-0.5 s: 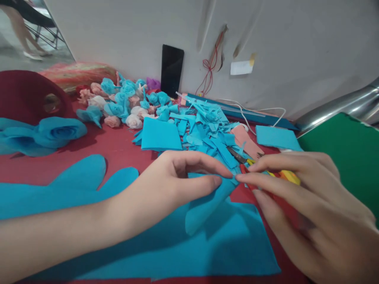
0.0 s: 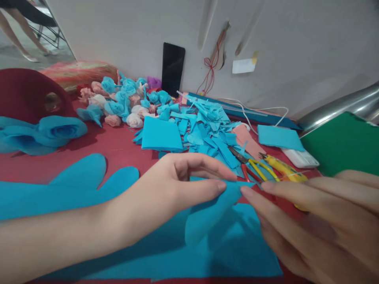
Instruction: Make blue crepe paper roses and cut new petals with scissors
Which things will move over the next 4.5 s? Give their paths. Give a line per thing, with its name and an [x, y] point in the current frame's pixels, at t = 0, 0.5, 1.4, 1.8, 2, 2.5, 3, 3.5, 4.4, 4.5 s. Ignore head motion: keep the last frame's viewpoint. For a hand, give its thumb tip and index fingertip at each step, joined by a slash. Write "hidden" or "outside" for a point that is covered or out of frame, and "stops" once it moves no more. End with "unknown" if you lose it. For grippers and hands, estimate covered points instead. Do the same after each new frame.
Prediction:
blue crepe paper rose: [208, 209] [210, 208] [210, 209] [208, 209] [208, 211] [225, 214] [244, 145] [239, 158] [255, 152] [246, 154]
left hand: [227, 186]/[235, 183] [227, 186]/[232, 179] [229, 186]/[232, 180] [229, 185]/[231, 179] [228, 183]/[231, 177] [217, 159]/[233, 176] [210, 151]/[217, 150] [210, 141]/[224, 160] [205, 189]/[212, 192] [209, 191]/[219, 200]

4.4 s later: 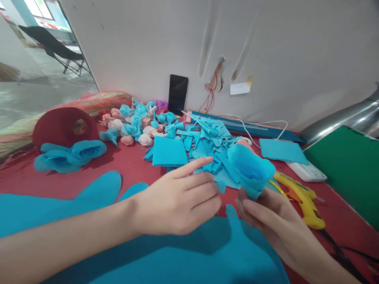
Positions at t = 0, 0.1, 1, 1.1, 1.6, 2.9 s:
blue crepe paper rose: [250, 171] [244, 173] [232, 196] [232, 197] [229, 199] [233, 199]
left hand: [211, 204]/[217, 207] [214, 205]/[223, 214] [223, 195]/[221, 209] [221, 195]/[222, 210] [234, 212]/[227, 223] [229, 222]/[227, 232]
right hand: [239, 200]/[247, 208] [237, 203]/[242, 212] [235, 209]/[236, 246] [233, 208]/[233, 246] [235, 220]/[239, 254] [235, 214]/[242, 259]

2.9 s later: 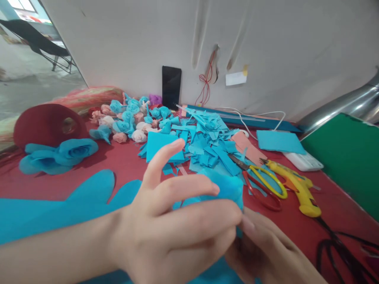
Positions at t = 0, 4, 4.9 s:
blue crepe paper rose: [227, 193] [243, 199] [233, 201]
left hand: [222, 218]/[220, 228] [222, 204]/[211, 200] [220, 206]/[213, 211]
right hand: [229, 209]/[236, 253] [257, 213]/[239, 221] [235, 209]/[230, 239]

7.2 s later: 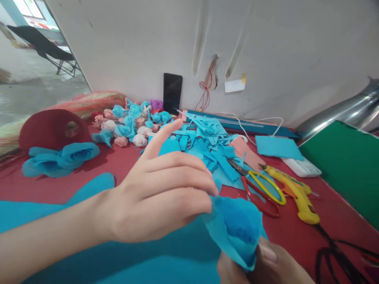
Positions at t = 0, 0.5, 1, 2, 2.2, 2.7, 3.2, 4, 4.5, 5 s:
blue crepe paper rose: [236, 229] [238, 238] [245, 247] [249, 224] [249, 222] [247, 215] [235, 203] [230, 198] [235, 200] [229, 195]
left hand: [197, 197]/[209, 222] [197, 202]/[212, 218] [233, 201]/[233, 210] [210, 194]/[232, 200] [212, 196]/[235, 198] [210, 204]/[230, 191] [204, 201]/[222, 184] [208, 208]/[217, 179] [218, 217]/[225, 184] [216, 212]/[218, 177]

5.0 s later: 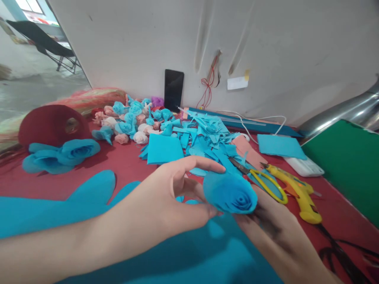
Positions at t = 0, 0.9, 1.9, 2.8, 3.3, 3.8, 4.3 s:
blue crepe paper rose: [233, 194] [234, 200] [242, 215] [245, 216] [244, 215] [245, 215] [249, 220]
left hand: [219, 211]/[222, 175] [226, 216]/[225, 178] [228, 228]/[233, 191] [223, 197]/[231, 183] [220, 194]/[213, 190] [220, 196]/[224, 194] [223, 198]/[231, 197]

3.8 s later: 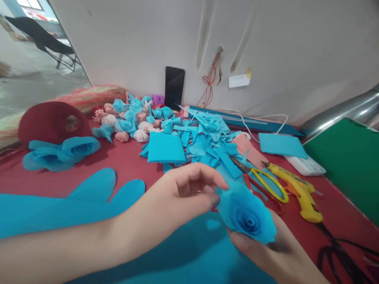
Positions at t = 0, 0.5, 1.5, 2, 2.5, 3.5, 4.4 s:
blue crepe paper rose: [247, 214] [251, 218] [257, 232] [248, 239] [235, 250] [227, 263] [232, 273]
left hand: [221, 194]/[226, 192] [225, 197]/[234, 196] [238, 211]/[248, 211] [233, 209]/[237, 207] [232, 214]/[234, 207] [220, 234]/[261, 248] [234, 251]/[249, 258]
right hand: [221, 231]/[212, 199] [223, 237]/[221, 204] [218, 257]/[218, 203] [223, 270]/[208, 224] [224, 273]/[219, 254] [229, 240]/[239, 266] [228, 259]/[216, 247]

